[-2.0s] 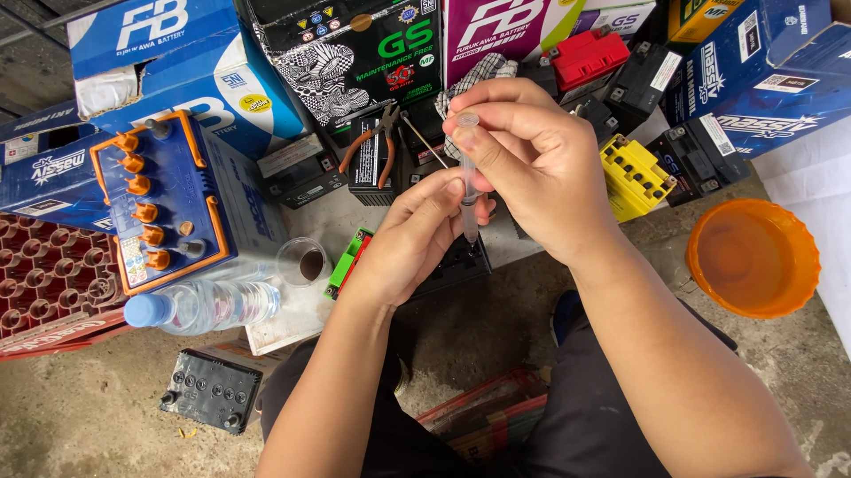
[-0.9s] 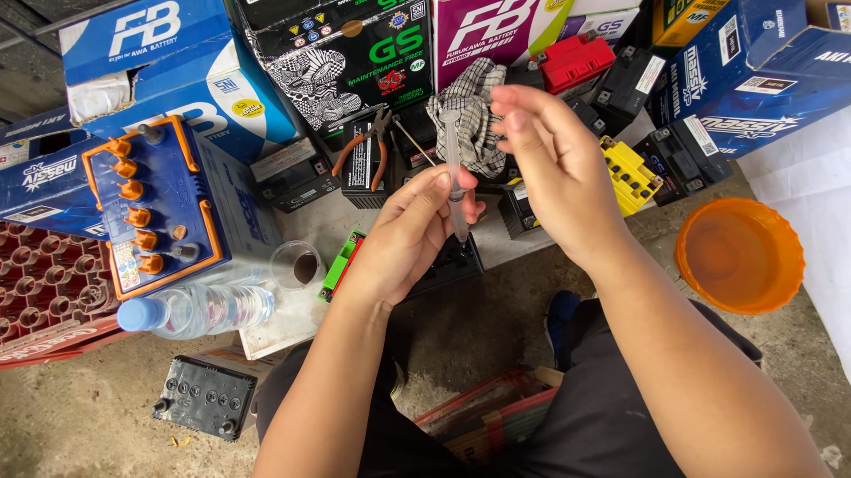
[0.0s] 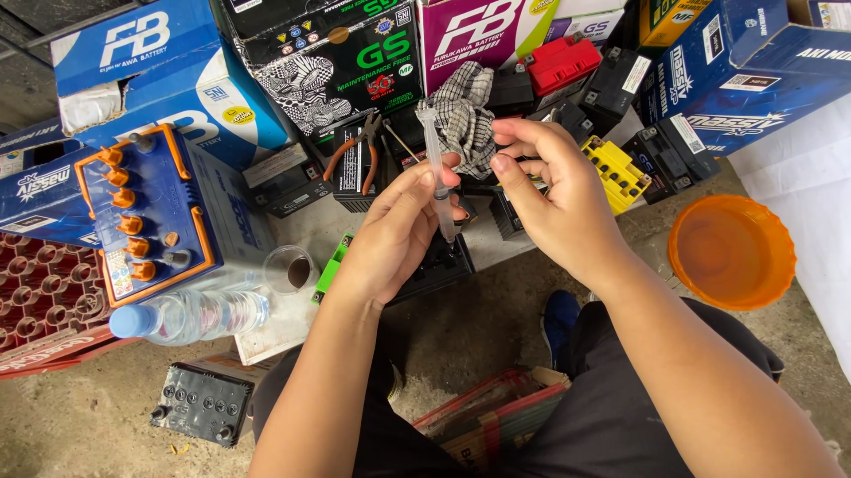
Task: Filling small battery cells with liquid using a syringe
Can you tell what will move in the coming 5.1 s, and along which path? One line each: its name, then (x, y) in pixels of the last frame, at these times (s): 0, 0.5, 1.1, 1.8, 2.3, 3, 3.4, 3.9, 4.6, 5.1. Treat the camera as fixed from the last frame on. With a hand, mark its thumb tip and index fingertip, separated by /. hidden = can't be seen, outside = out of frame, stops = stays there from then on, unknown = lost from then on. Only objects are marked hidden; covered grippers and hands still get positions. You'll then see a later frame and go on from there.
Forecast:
clear plastic syringe: (439, 178) (440, 179) (440, 179) (440, 179) (441, 179) (442, 180) (440, 181) (448, 185) (453, 184) (456, 184)
left hand: (424, 179)/(455, 178) (426, 178)/(455, 175) (425, 179)/(454, 176) (427, 177)/(456, 178) (428, 177)/(457, 181) (428, 179)/(457, 173) (429, 181)/(457, 172) (435, 185)/(465, 177) (441, 184)/(471, 184) (444, 188)/(473, 188)
right hand: (499, 168)/(498, 129) (490, 172)/(494, 132) (491, 174)/(492, 132) (490, 175)/(492, 133) (486, 177)/(483, 138) (487, 176)/(482, 139) (452, 161)/(439, 125) (444, 130)/(420, 129) (451, 130)/(425, 128) (454, 133)/(429, 134)

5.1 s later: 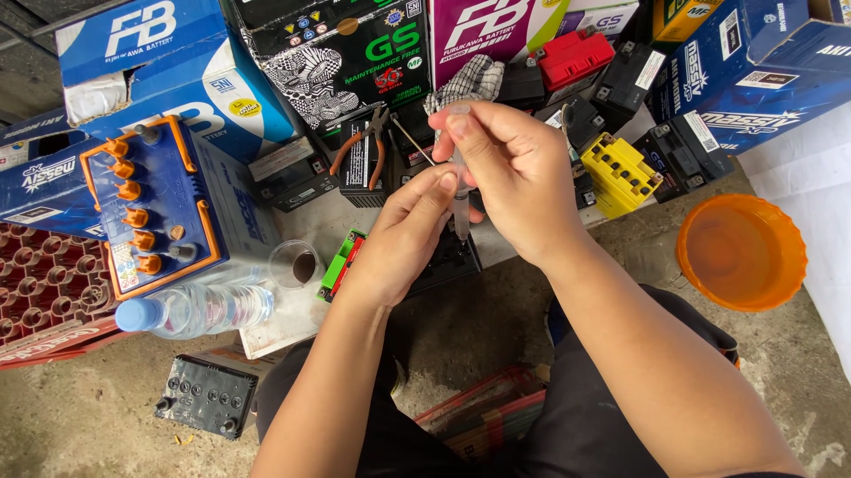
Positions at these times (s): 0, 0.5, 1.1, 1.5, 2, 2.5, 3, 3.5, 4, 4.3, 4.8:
clear plastic syringe: (460, 178) (460, 192) (406, 180) (467, 235) (619, 340) (704, 343) (730, 330) (731, 326) stops
left hand: (449, 182)/(478, 182) (448, 198)/(476, 187) (398, 194)/(432, 185) (477, 245)/(491, 243) (606, 340)/(632, 345) (671, 348)/(709, 352) (671, 337)/(702, 302) (669, 335)/(686, 304) (664, 333)/(681, 305) stops
right hand: (457, 125)/(432, 126) (457, 154)/(432, 147) (490, 190)/(482, 139) (492, 316)/(533, 186) (565, 406)/(628, 287) (652, 398)/(705, 310) (694, 337)/(719, 304) (696, 334)/(714, 309) (698, 334)/(711, 310) stops

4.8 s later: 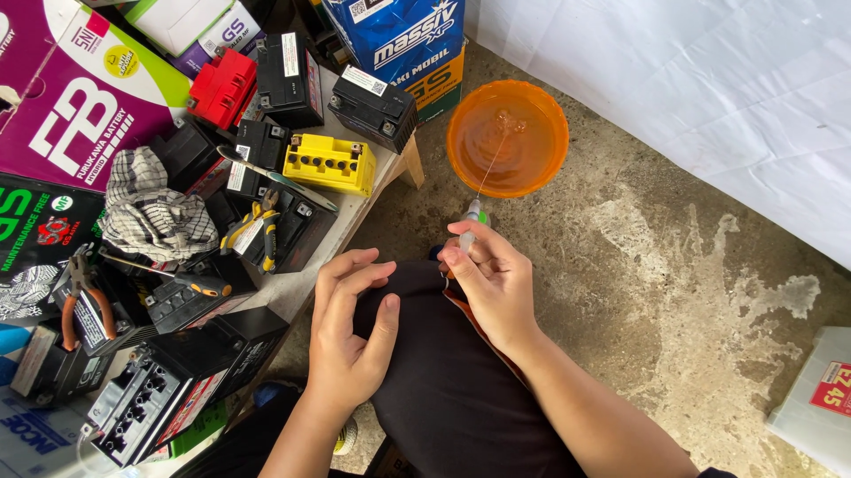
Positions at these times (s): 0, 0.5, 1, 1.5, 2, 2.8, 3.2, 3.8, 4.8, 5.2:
clear plastic syringe: (469, 230) (469, 231) (471, 230) (470, 230) (449, 223) (54, 354) (53, 357) (55, 355) (55, 357) (64, 362)
left hand: (396, 301)/(390, 268) (396, 301)/(391, 271) (396, 303)/(392, 272) (396, 302)/(392, 271) (402, 314)/(398, 284) (11, 370)/outside (8, 384)/outside (28, 372)/outside (117, 366)/(3, 321) (119, 372)/(3, 330)
right hand: (448, 257)/(449, 228) (448, 254)/(448, 229) (451, 253)/(450, 233) (453, 248)/(448, 238) (444, 250)/(437, 215) (21, 357)/(16, 349) (29, 360)/(21, 356) (36, 355)/(16, 352) (60, 363)/(25, 352) (62, 370)/(27, 371)

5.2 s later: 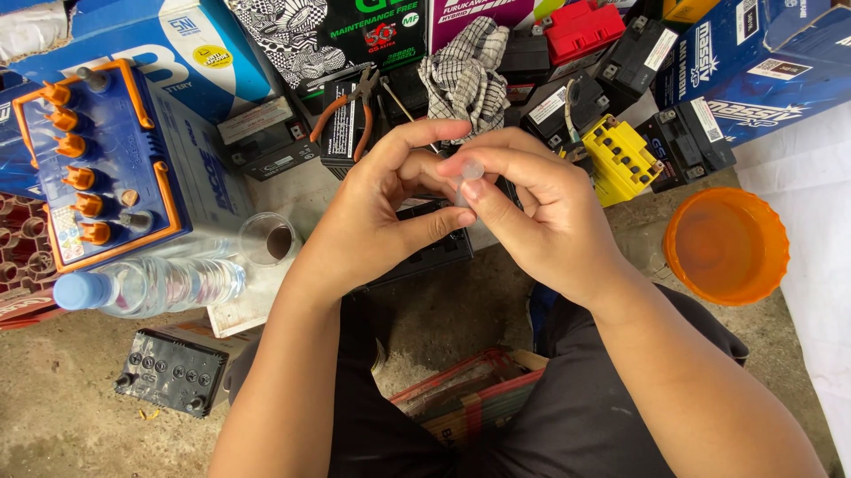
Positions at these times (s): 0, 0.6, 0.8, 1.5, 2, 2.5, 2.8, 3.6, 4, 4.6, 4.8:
clear plastic syringe: (467, 187) (469, 191) (468, 187) (468, 177) (466, 171) (471, 181) (469, 182) (469, 175) stops
left hand: (466, 224)/(462, 128) (467, 226)/(466, 137) (468, 226)/(471, 132) (438, 138)/(469, 84) (453, 156)/(462, 82) (455, 163)/(465, 90) (454, 163)/(464, 92) (460, 160)/(456, 71) (462, 163)/(470, 82) (458, 160)/(488, 142) (458, 163)/(486, 150)
right hand: (469, 193)/(448, 172) (471, 196)/(457, 176) (467, 191)/(454, 166) (474, 161)/(452, 143) (475, 156)/(454, 133) (462, 165)/(445, 140) (466, 169)/(444, 148) (467, 151)/(459, 140) (469, 143)/(463, 124) (468, 137)/(463, 122) (465, 134)/(457, 118)

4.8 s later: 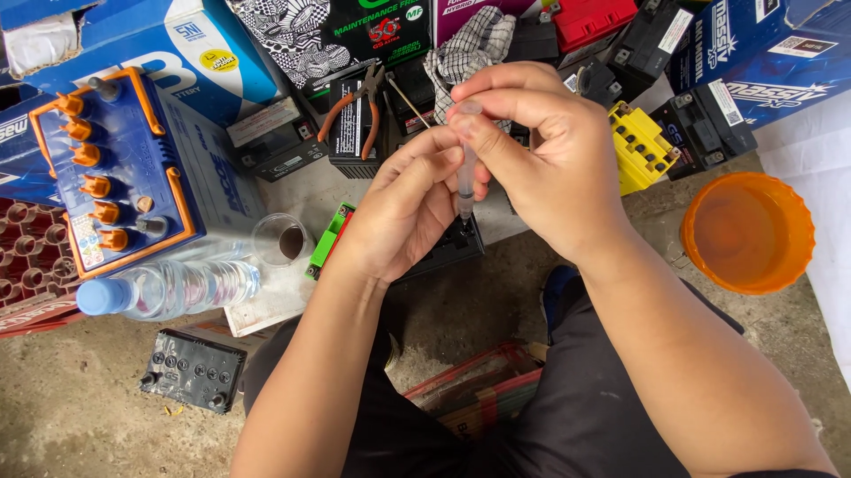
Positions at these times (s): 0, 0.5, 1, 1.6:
right hand: (459, 126)/(452, 109) (452, 131)/(435, 125) (451, 129)/(437, 130) (457, 124)/(444, 117)

